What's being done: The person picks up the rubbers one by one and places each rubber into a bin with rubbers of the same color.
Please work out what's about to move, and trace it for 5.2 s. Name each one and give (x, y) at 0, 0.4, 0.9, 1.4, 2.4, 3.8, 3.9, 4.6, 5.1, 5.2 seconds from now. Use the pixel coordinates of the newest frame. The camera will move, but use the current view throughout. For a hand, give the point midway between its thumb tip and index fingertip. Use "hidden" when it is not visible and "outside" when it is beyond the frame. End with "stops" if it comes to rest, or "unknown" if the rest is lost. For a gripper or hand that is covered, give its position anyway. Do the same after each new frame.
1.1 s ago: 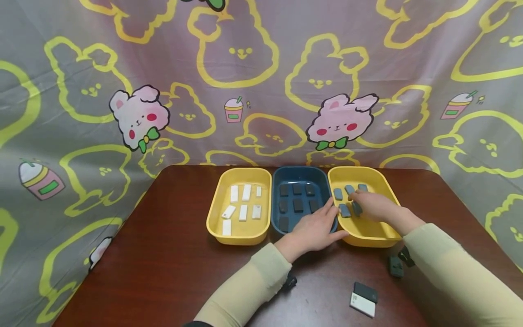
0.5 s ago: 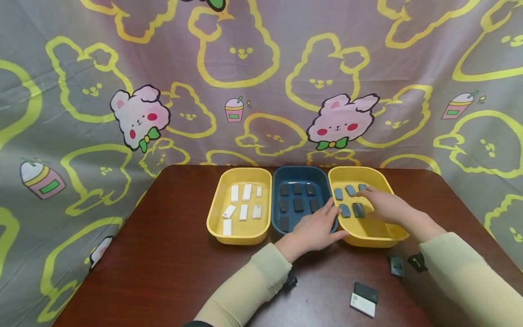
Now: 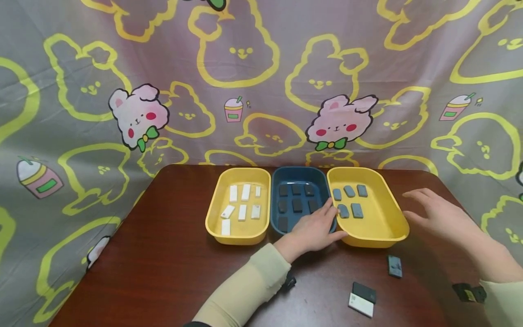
blue-grey rubber with dark marks: (395, 266) (395, 266) (393, 265) (394, 266) (434, 223) (369, 210) stops
right hand: (402, 208) (416, 239) (391, 263) (390, 271) (434, 229) (367, 213) (367, 214) (368, 214) (376, 202) (385, 202)

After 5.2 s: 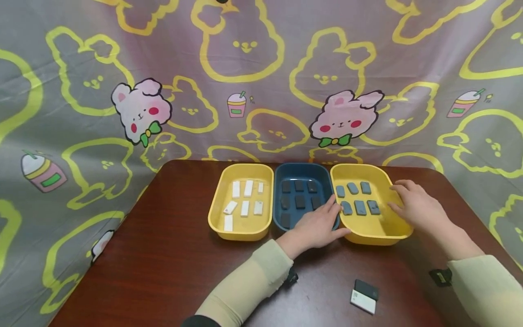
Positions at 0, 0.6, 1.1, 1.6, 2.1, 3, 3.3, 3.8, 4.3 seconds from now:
black rubber: (366, 289) (366, 289) (366, 289) (369, 295) (338, 274) (305, 216) (303, 217) stops
left hand: (347, 221) (371, 268) (365, 300) (370, 295) (341, 276) (310, 218) (307, 217) (308, 222) (308, 223)
right hand: (390, 200) (412, 215) (431, 230) (428, 232) (398, 226) (334, 230) stops

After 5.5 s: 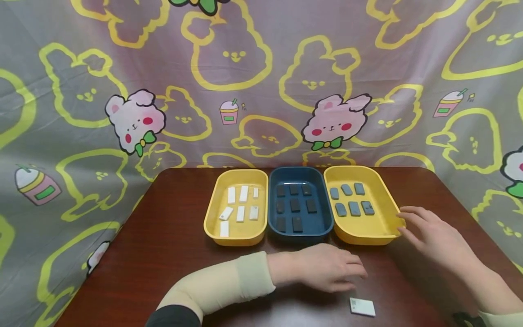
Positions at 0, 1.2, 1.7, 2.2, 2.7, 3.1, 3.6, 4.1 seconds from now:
white rubber: (362, 307) hidden hidden (280, 247) (246, 220) (238, 224) (240, 228) (239, 230)
left hand: (361, 285) (357, 311) (327, 280) (284, 248) (251, 221) (241, 223) (239, 231) (236, 231)
right hand: (399, 226) (404, 227) (363, 224) (321, 227) (283, 240) (268, 244) (265, 245) (264, 245)

